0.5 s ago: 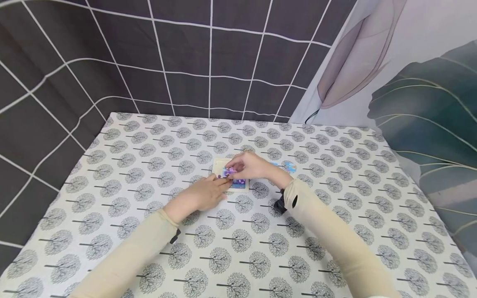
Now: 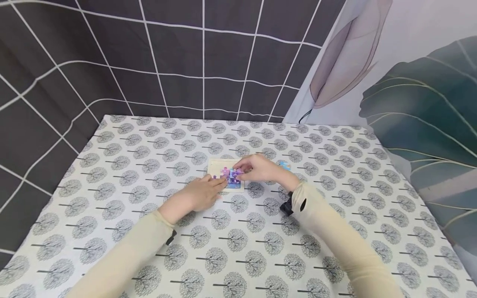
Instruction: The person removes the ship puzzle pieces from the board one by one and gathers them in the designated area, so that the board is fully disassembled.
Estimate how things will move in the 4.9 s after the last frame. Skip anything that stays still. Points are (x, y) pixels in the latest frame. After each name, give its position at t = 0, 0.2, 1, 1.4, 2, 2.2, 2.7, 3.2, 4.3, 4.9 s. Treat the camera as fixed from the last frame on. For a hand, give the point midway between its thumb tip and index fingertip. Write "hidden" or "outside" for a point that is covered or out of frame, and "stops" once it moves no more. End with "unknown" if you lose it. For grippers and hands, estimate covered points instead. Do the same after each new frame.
purple puzzle piece: (238, 173) (241, 175) (256, 177) (256, 179) (255, 180) stops
right hand: (239, 174) (241, 177) (255, 181) (255, 182) (255, 182) (255, 182) (254, 181) (245, 173) (224, 172) (225, 174)

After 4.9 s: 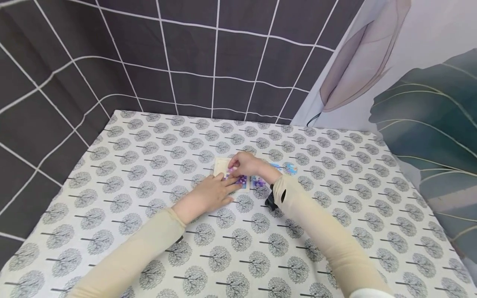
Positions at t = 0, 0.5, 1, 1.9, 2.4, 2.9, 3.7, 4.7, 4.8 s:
pink puzzle piece: (232, 171) (232, 171) (232, 170) (232, 171) (237, 172) (250, 177) (276, 184) stops
right hand: (232, 173) (233, 173) (233, 173) (233, 174) (238, 174) (253, 182) (277, 189) (280, 184) (280, 184)

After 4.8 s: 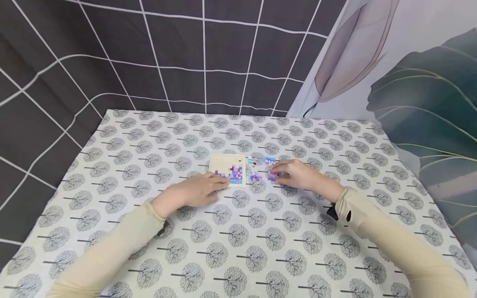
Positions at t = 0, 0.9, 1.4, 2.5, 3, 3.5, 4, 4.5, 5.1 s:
right hand: (276, 178) (276, 178) (274, 172) (242, 167) (238, 169) stops

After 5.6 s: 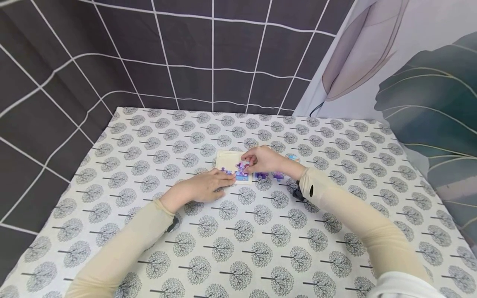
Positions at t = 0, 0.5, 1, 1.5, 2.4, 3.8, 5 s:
purple and white puzzle piece: (244, 166) (252, 168) (261, 172) (278, 173) (295, 176) stops
right hand: (246, 166) (254, 170) (264, 173) (281, 177) (297, 180) (300, 178) (302, 167)

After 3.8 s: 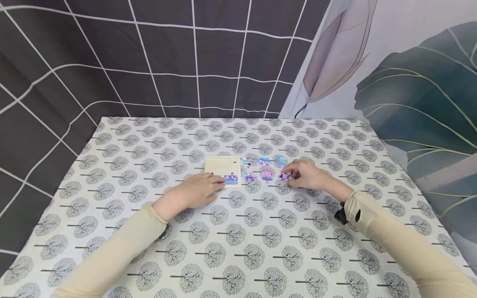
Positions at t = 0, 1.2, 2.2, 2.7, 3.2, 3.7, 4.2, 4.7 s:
left hand: (225, 191) (217, 192) stops
right hand: (288, 178) (289, 168) (250, 165) (227, 165) (212, 169) (210, 176) stops

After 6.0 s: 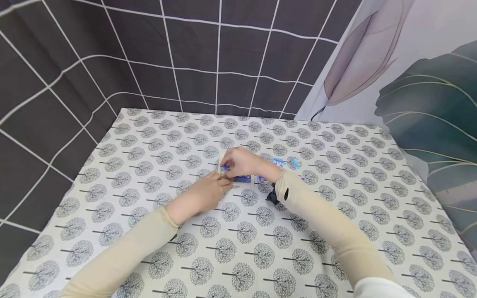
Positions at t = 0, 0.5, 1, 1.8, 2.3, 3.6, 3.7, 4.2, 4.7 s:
blue corner puzzle piece: (226, 169) (235, 169) (248, 178) (263, 187) (267, 190) (267, 192) stops
right hand: (225, 171) (234, 172) (247, 182) (263, 191) (268, 194) (265, 195) (264, 195) (262, 187) (251, 178)

